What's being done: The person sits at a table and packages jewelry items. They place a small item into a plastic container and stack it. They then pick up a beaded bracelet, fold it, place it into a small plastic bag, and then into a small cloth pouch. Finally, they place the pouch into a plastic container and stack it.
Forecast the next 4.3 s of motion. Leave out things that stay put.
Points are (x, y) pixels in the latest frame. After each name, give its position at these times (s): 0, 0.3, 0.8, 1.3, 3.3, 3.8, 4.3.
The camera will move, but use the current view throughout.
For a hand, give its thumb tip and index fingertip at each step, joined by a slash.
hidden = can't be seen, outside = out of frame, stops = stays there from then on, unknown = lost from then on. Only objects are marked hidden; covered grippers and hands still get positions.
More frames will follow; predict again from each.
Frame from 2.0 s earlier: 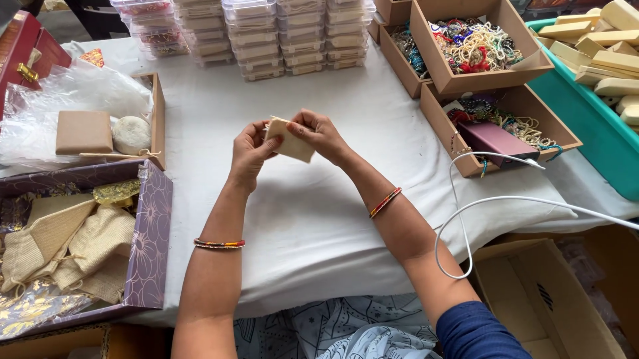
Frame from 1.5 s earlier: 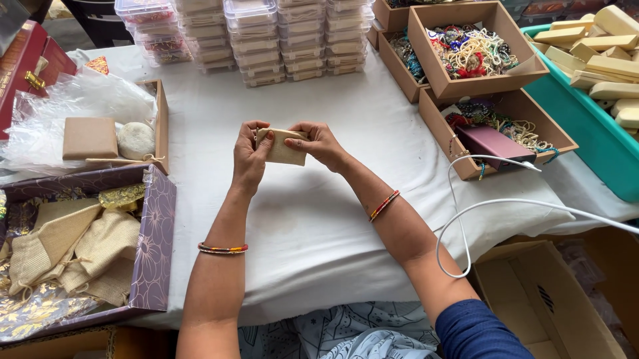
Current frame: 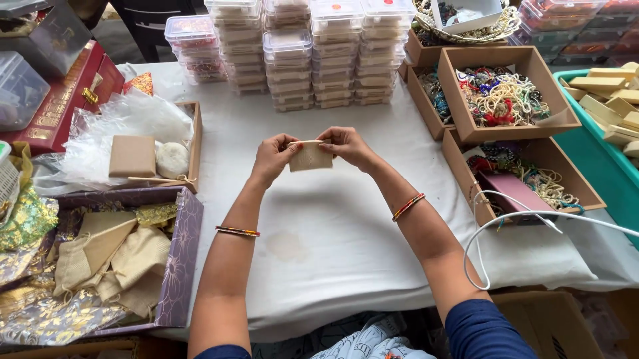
beige cloth pouch: (310, 156) (315, 155) (314, 152) (302, 156) (324, 142) stops
left hand: (301, 143)/(302, 145) (300, 161)/(300, 157) (308, 161)/(296, 133) (297, 146)/(302, 144) unknown
right hand: (319, 144)/(315, 142) (331, 151)/(324, 150) (318, 154)/(315, 138) (309, 161)/(310, 157) (324, 144)/(326, 144) stops

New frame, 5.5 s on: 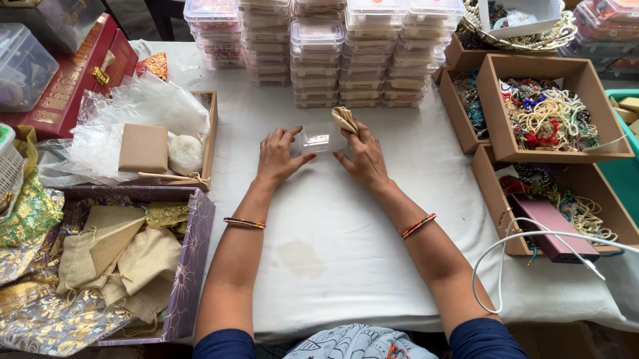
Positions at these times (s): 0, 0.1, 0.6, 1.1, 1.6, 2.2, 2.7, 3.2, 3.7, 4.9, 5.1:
beige cloth pouch: (344, 121) (342, 120) (362, 114) (338, 130) (333, 132) (342, 130) (348, 123) (339, 136) (369, 118) (323, 173) (327, 172)
small clear plastic container: (316, 140) (315, 138) (320, 135) (310, 136) (323, 149) (328, 146) (320, 141) (316, 152) (333, 153) (325, 160) (328, 159)
left hand: (317, 161)/(301, 127) (320, 159)/(304, 127) (322, 156)/(308, 133) (316, 142)/(292, 117) (340, 158)/(316, 128) (328, 163)/(314, 141) (311, 153)/(304, 123) (309, 158)/(303, 140) (317, 180)/(330, 145) (318, 159)/(315, 155) (320, 163)/(311, 144)
right hand: (337, 151)/(344, 129) (337, 151)/(342, 130) (356, 134)/(353, 125) (335, 151)/(337, 140) (336, 151)/(341, 140) (340, 148)/(345, 136) (337, 154)/(349, 132) (340, 154)/(344, 149) (356, 133)/(363, 131) (329, 165)/(326, 157) (330, 160)/(345, 137)

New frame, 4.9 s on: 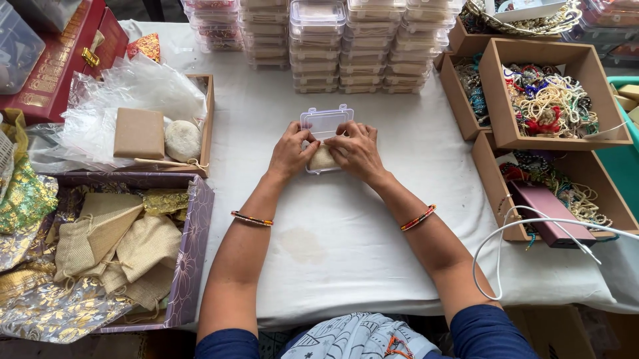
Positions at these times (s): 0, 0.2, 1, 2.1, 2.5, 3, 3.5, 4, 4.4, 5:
beige cloth pouch: (323, 158) (328, 157) (332, 142) outside stops
small clear plastic container: (326, 145) (329, 144) (332, 142) outside stops
left hand: (318, 144)/(315, 139) (320, 148)/(312, 128) (327, 157)/(320, 131) (308, 124)/(289, 99) (305, 127)/(287, 103) (300, 131)/(290, 112) (300, 133)/(292, 120) (297, 136)/(292, 125) stops
right hand: (330, 150)/(326, 141) (331, 145)/(346, 122) (338, 154)/(338, 129) (329, 22)/(327, 1) (353, 60)/(346, 45) (568, 74)/(568, 70) (554, 91)/(573, 97) (571, 90)/(577, 91) (566, 72)/(565, 64) (577, 79)/(585, 72)

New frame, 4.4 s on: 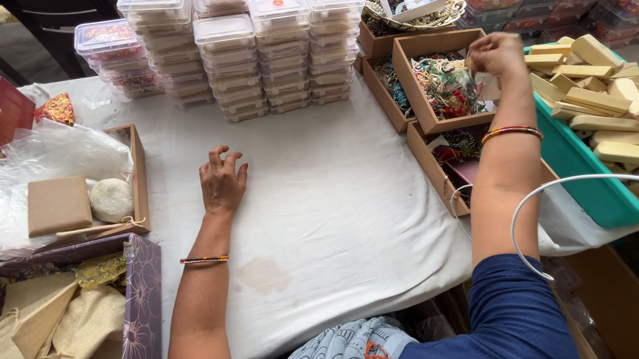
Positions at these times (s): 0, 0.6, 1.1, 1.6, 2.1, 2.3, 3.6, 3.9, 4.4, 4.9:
green bead strands: hidden hidden hidden hidden hidden (347, 77) (268, 170) (259, 189) (251, 199) (259, 174)
left hand: (245, 166)/(239, 157) (247, 165)/(242, 156) (249, 165)/(244, 157) (249, 166)/(244, 157) (246, 159)/(239, 153) (239, 149)/(234, 146) (259, 162)/(259, 162) (233, 153)/(244, 156) (255, 190)/(250, 170) (238, 164)/(243, 156)
right hand: (470, 59)/(469, 52) (482, 62)/(486, 56) (484, 41)/(495, 26) (465, 84)/(482, 86) unknown

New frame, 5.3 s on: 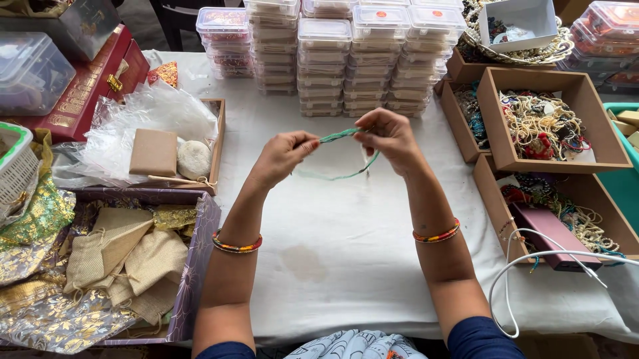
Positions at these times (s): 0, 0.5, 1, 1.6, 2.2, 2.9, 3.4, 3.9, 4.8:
green bead strands: (337, 152) (309, 147) (308, 155) (331, 167) (331, 171) (322, 198) (320, 178) (343, 150) (321, 160)
white bead strand: (365, 165) (356, 175) (463, 108) hidden hidden hidden hidden hidden hidden
left hand: (317, 144)/(320, 145) (286, 113)/(299, 126) (304, 126)/(308, 136) (325, 144)/(318, 150) (312, 129)/(320, 148) (331, 150)/(321, 154) (328, 154)/(326, 161) (313, 136)/(316, 146) (295, 157)/(291, 156)
right hand: (356, 138)/(356, 128) (344, 150)/(338, 142) (464, 107)/(469, 92) (349, 147)/(344, 139) (342, 153)/(342, 151) (339, 166)/(332, 147) (331, 153)/(318, 138) (387, 110)/(381, 121) (335, 171)/(345, 149)

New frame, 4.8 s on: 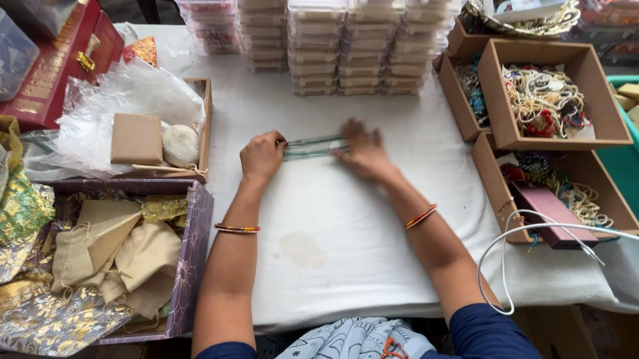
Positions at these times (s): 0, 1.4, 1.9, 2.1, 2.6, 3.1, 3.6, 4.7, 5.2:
green bead strands: (313, 148) (324, 153) (321, 150) (311, 162) (324, 154) (319, 149) (326, 151) (332, 153) (327, 149)
left hand: (286, 145)/(282, 144) (299, 142)/(297, 144) (301, 145)/(299, 136) (311, 139)/(311, 133) (303, 146)/(305, 143) (295, 147)/(293, 141) (292, 152)/(286, 151) (306, 150)/(304, 142) (295, 145)/(295, 141)
right hand: (329, 160)/(338, 135) (353, 124)/(361, 109) (343, 138)/(364, 114) (314, 149)/(312, 147) (347, 135)/(360, 113) (339, 149)/(357, 119) (321, 168)/(334, 127) (359, 133)/(374, 112) (350, 142)/(370, 113)

